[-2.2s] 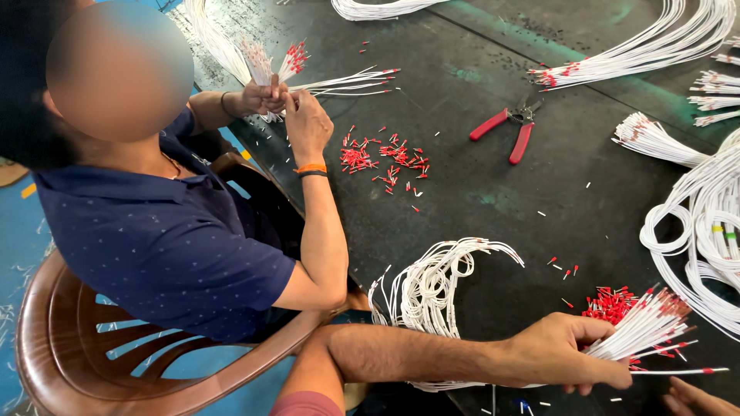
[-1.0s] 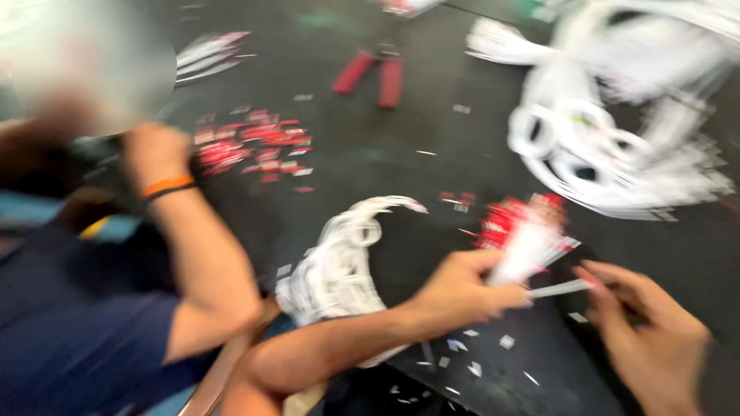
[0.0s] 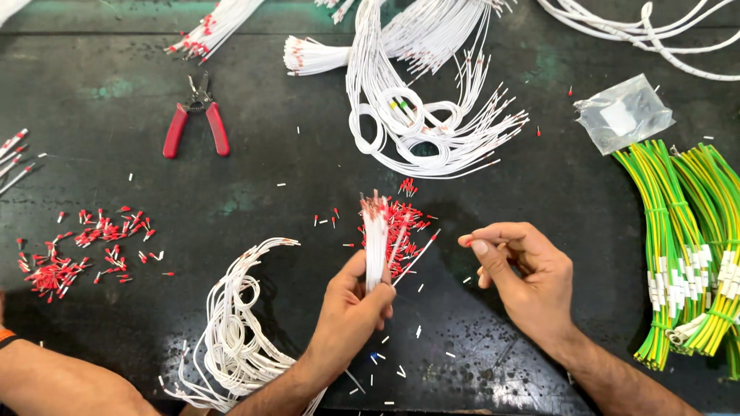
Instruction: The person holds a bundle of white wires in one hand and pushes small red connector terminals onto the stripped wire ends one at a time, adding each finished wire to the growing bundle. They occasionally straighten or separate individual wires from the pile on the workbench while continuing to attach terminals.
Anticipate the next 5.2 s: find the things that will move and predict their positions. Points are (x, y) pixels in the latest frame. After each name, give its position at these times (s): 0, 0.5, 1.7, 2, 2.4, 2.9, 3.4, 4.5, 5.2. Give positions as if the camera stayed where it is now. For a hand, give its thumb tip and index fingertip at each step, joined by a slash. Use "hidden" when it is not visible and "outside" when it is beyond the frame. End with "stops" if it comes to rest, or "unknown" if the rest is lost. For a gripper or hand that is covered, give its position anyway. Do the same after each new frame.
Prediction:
bundle of white wires with red terminals: (376, 248) (391, 259) (392, 264) (389, 261) (397, 261) (386, 256) stops
small red connector terminal: (467, 242) (470, 245) (451, 258) (451, 258) (450, 259) hidden hidden hidden hidden
left hand: (392, 287)/(391, 280) (392, 287)/(412, 300) (411, 298)/(406, 292) (405, 290)/(404, 285) (411, 290)/(409, 290) (402, 282)/(401, 285) (408, 287)/(409, 284) (405, 283)/(403, 277) (398, 288)/(405, 282)
right hand: (482, 247)/(480, 238) (484, 252)/(482, 242) (454, 274)/(445, 258) (457, 268)/(449, 261) (453, 266)/(449, 260) (568, 200)/(565, 197) (455, 261)/(455, 242) (436, 272)/(444, 234) (447, 257)/(451, 245)

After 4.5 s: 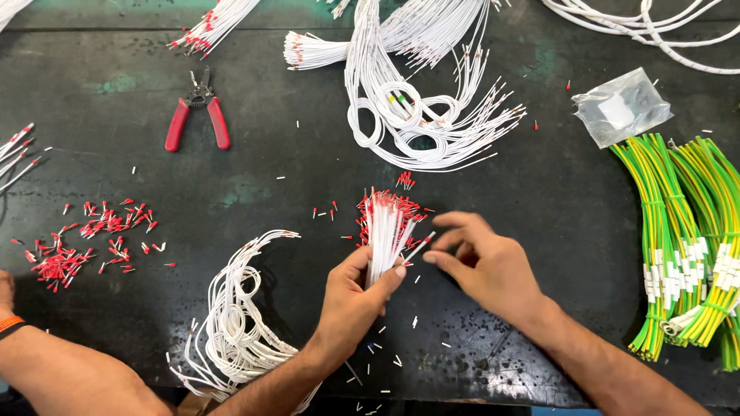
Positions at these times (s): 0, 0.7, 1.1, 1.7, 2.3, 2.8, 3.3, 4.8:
small red connector terminal: hidden hidden (446, 232) (448, 233) (438, 248) hidden hidden hidden
left hand: (402, 269)/(401, 264) (396, 274)/(403, 269) (400, 281)/(403, 267) (401, 281)/(406, 268) (400, 280)/(403, 271) (393, 269)/(401, 276) (391, 271)/(400, 282) (404, 277)/(411, 270)
right hand: (433, 260)/(441, 222) (443, 245)/(447, 233) (462, 231)/(454, 223) (463, 236)/(455, 228) (453, 247)/(445, 244) (428, 270)/(406, 247) (429, 250)/(433, 238) (458, 243)/(453, 229)

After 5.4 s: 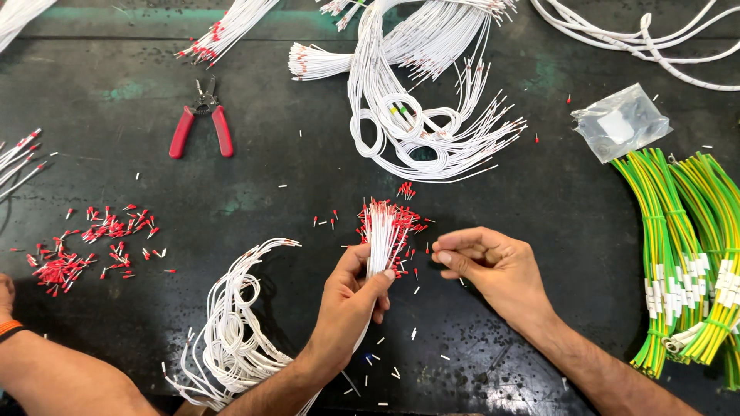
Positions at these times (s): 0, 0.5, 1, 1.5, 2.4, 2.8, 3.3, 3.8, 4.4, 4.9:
bundle of white wires with red terminals: (379, 248) (395, 258) (393, 259) (399, 262) (399, 265) (396, 260) (386, 255) stops
left hand: (388, 275)/(387, 254) (398, 288)/(397, 295) (398, 293)/(400, 279) (404, 298)/(406, 286) (403, 300)/(405, 287) (402, 296)/(403, 289) (396, 288)/(390, 282) (396, 287)/(400, 282) (400, 292)/(403, 283) (403, 291)/(405, 287)
right hand: (448, 255)/(442, 243) (460, 250)/(454, 239) (465, 246)/(461, 237) (468, 241)/(464, 232) (470, 247)/(463, 235) (465, 251)/(459, 241) (433, 271)/(426, 250) (463, 272)/(445, 248) (459, 241)/(454, 230) (468, 242)/(460, 232)

